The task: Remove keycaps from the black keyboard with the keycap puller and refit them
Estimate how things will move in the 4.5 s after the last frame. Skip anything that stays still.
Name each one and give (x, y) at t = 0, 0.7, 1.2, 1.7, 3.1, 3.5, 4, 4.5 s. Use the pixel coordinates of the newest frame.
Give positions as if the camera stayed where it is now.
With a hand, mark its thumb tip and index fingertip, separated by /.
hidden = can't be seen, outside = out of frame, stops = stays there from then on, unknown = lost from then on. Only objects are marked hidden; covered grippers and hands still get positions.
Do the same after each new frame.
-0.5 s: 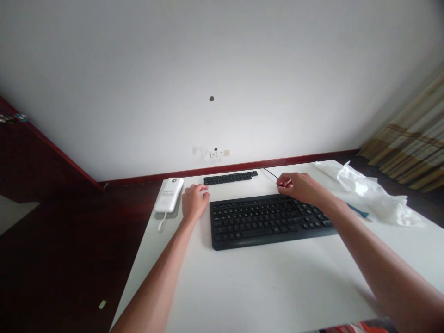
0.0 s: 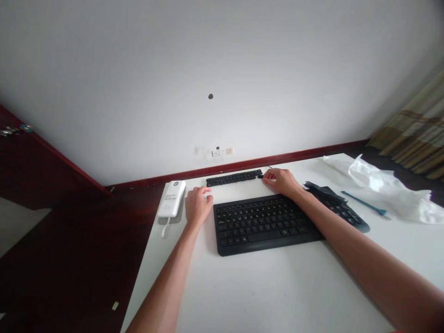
right hand: (266, 180)/(266, 181) (265, 178)/(263, 178) (266, 177)/(265, 178) (266, 177)/(264, 179) (264, 181)/(261, 185) (266, 179)/(264, 183) (264, 180)/(260, 181) (262, 182)/(255, 181)

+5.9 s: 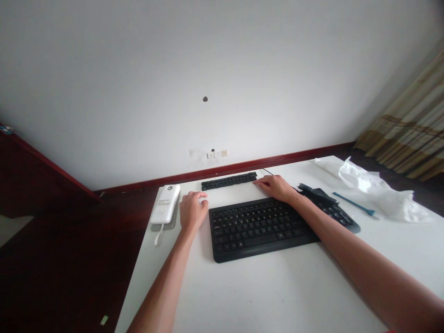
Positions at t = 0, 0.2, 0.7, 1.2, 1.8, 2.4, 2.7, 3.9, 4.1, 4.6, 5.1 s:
right hand: (259, 183)/(255, 184) (258, 183)/(254, 184) (265, 178)/(260, 175) (263, 179)/(258, 176) (263, 179)/(258, 177) (267, 176)/(259, 171) (258, 171)/(250, 168) (253, 172)/(245, 174) (253, 173)/(245, 175) (256, 174)/(246, 173) (278, 178)/(268, 176)

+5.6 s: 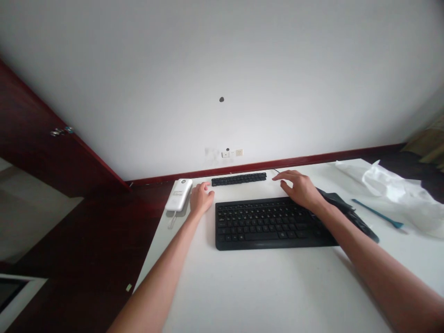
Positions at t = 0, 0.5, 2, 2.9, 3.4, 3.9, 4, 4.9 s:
left hand: (209, 192)/(210, 185) (210, 191)/(211, 184) (211, 191)/(212, 183) (210, 191)/(211, 187) (210, 191)/(211, 186) (216, 192)/(224, 188) stops
right hand: (282, 181)/(273, 180) (275, 180)/(271, 177) (271, 177)/(267, 176) (271, 177)/(269, 180) (272, 177)/(270, 179) (251, 187)/(241, 184) stops

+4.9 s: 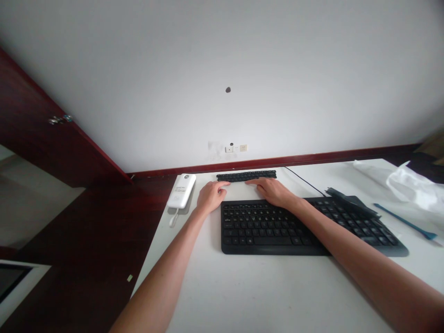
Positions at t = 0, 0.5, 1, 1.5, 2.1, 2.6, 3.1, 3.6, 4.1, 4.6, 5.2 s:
left hand: (222, 191)/(229, 185) (222, 190)/(230, 184) (223, 189)/(233, 182) (229, 186)/(237, 186) (229, 184)/(236, 186) (219, 185)/(217, 164) (224, 185)/(222, 163) (224, 185)/(223, 163) (224, 184)/(225, 164) (224, 183)/(218, 162) (224, 184)/(217, 163)

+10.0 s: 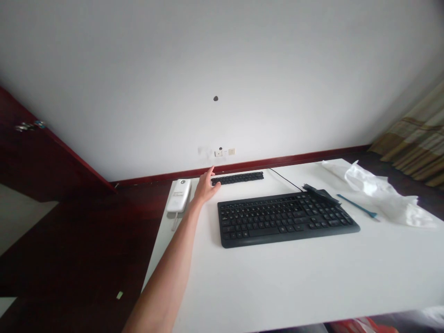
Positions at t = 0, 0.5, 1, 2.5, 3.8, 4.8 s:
black keycap puller: (321, 194) (321, 194) (323, 193) (250, 196) (247, 203) (247, 218)
left hand: (218, 183)/(214, 167) (206, 179)/(204, 169) (210, 201)/(214, 199) (232, 212)/(232, 212) (226, 217)/(226, 223) (225, 218)/(226, 223)

